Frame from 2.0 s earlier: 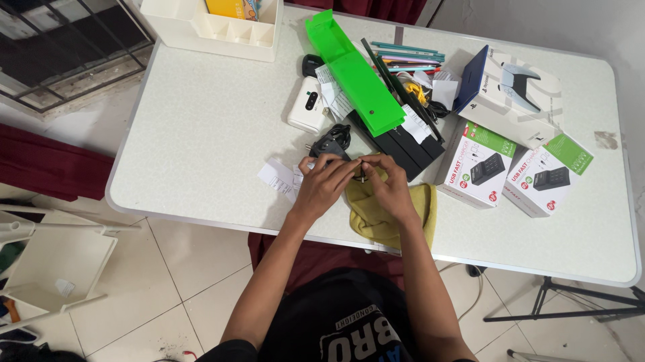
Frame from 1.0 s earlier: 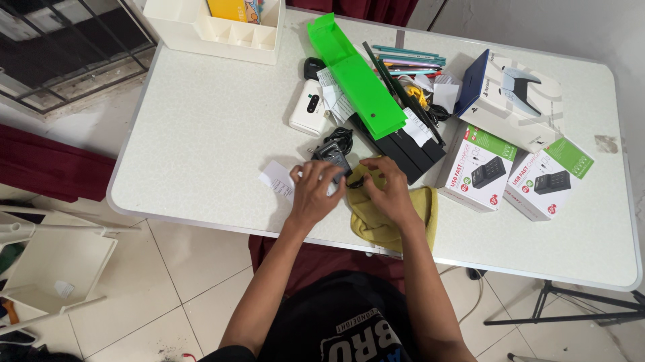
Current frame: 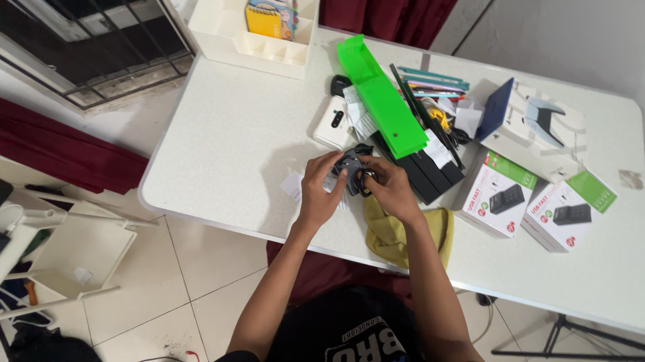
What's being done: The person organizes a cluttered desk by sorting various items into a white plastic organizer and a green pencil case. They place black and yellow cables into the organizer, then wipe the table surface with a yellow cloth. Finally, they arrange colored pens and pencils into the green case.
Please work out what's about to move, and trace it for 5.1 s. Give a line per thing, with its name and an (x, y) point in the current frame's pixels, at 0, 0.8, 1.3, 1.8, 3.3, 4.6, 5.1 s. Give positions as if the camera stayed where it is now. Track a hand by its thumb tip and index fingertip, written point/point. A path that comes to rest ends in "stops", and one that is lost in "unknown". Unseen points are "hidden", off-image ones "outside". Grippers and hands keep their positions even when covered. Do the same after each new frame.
black power adapter with bundled cord: (351, 171) (276, 133) (245, 104) (218, 41) (218, 21) (223, 25) (223, 25)
left hand: (346, 172)/(342, 152) (282, 145)/(254, 117) (247, 109)/(222, 91) (214, 46)/(198, 32) (208, 35)/(199, 3) (280, 145)/(279, 127) (345, 183)/(330, 163)
right hand: (364, 178)/(360, 157) (287, 144)/(285, 123) (257, 115)/(255, 98) (229, 54)/(233, 43) (225, 36)/(233, 7) (281, 135)/(276, 120) (349, 172)/(346, 159)

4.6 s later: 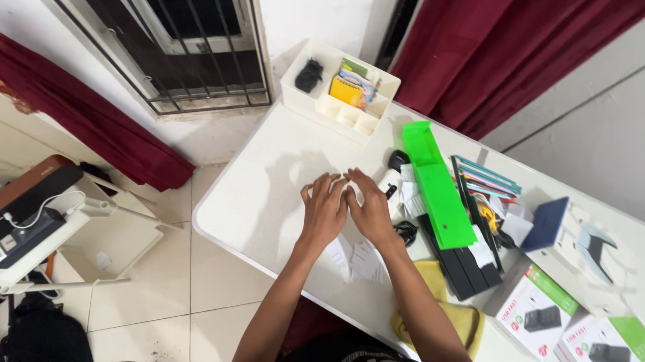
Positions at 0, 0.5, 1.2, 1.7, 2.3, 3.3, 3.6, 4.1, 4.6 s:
coiled black power cable: (404, 233) (404, 233) (404, 225) (408, 223) (383, 216) (320, 106) (311, 73) (314, 58) (319, 66)
left hand: (344, 196)/(347, 179) (392, 244)/(382, 221) (396, 238)/(401, 223) (401, 225)/(405, 227) (383, 234)/(380, 214) (324, 129)/(315, 112) (316, 94)/(307, 78) (321, 79)/(315, 76) (317, 82)/(316, 76)
right hand: (349, 190)/(347, 175) (403, 239)/(402, 226) (418, 249)/(417, 237) (417, 241)/(431, 218) (393, 230)/(397, 202) (326, 116)/(330, 93) (321, 90)/(323, 68) (327, 77)/(324, 61) (330, 77)/(325, 62)

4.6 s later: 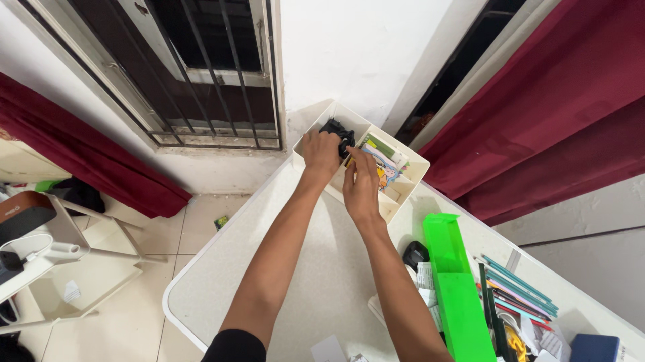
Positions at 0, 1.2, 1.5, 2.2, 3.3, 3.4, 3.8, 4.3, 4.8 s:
green plastic pencil case: (457, 289) (457, 289) (457, 289) (457, 289) (431, 279) (427, 278) stops
left hand: (336, 154)/(336, 148) (349, 273)/(349, 259) (366, 324)/(369, 309) outside (413, 355)/(395, 321) (406, 351)/(388, 317) (413, 355)/(398, 322) outside/(450, 342) outside/(451, 338)
right hand: (353, 165)/(350, 149) (360, 279)/(356, 256) (377, 332)/(374, 310) outside outside outside outside (482, 361)/(492, 350) (475, 351)/(487, 344)

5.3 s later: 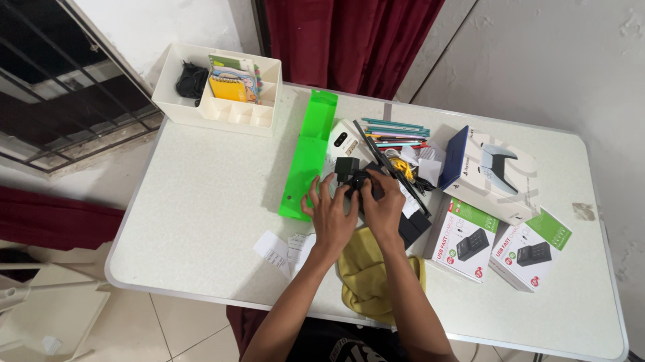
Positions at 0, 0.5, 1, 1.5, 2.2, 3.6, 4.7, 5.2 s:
black plug charger with coiled cord: (356, 176) (320, 179) (267, 170) (206, 123) (173, 95) (187, 83) stops
left hand: (355, 197)/(348, 189) (328, 191)/(305, 173) (276, 180)/(252, 167) (216, 138)/(189, 124) (177, 117)/(162, 104) (214, 141)/(201, 122) (344, 239)/(341, 224) (353, 258)/(351, 241)
right hand: (367, 181)/(370, 171) (338, 182)/(335, 170) (282, 169)/(278, 158) (219, 119)/(211, 109) (185, 84)/(166, 83) (216, 128)/(207, 119) (352, 232)/(346, 220) (362, 253)/(358, 239)

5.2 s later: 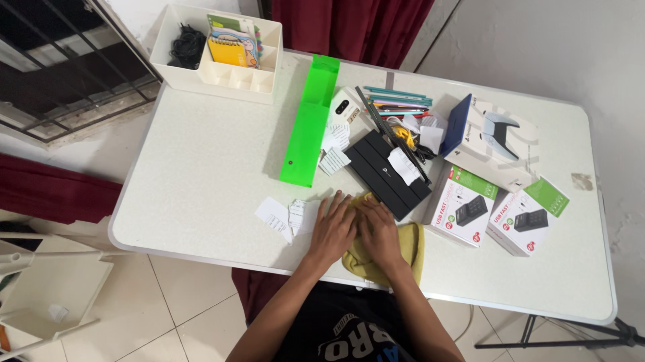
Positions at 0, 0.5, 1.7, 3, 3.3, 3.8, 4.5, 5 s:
coiled yellow cable: (403, 136) (403, 136) (403, 136) (403, 139) (407, 138) (409, 142) (375, 149) (332, 140)
left hand: (353, 224)/(352, 209) (351, 222)/(351, 209) (402, 176)/(402, 162) (397, 164)/(401, 141) (396, 165)/(400, 140) (403, 154)/(397, 132) (374, 147)/(366, 139) (324, 139)/(319, 136)
right hand: (362, 218)/(359, 205) (361, 219)/(357, 205) (421, 170)/(422, 158) (410, 145)/(415, 141) (413, 145)/(419, 139) (424, 146)/(421, 144) (388, 152)/(384, 147) (345, 140)/(340, 136)

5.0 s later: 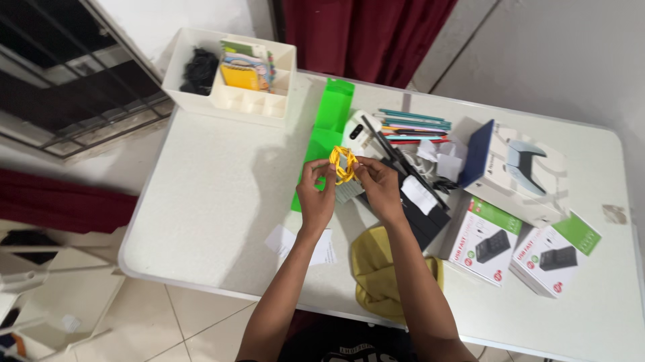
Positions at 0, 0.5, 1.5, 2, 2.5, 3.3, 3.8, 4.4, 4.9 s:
coiled yellow cable: (343, 164) (290, 151) (195, 84) (193, 95) (189, 96) (195, 91) stops
left hand: (333, 166)/(328, 162) (275, 163)/(272, 149) (198, 131)/(185, 98) (197, 130)/(185, 99) (199, 129)/(187, 106) (204, 131)/(183, 97) (290, 164)/(283, 140) (367, 198)/(368, 178) (398, 202)/(399, 184)
right hand: (356, 165)/(350, 161) (299, 152)/(298, 148) (187, 82)/(187, 71) (188, 87)/(184, 79) (188, 98)/(188, 97) (231, 114)/(225, 105) (311, 156)/(305, 144) (384, 189)/(381, 177) (427, 199)/(426, 188)

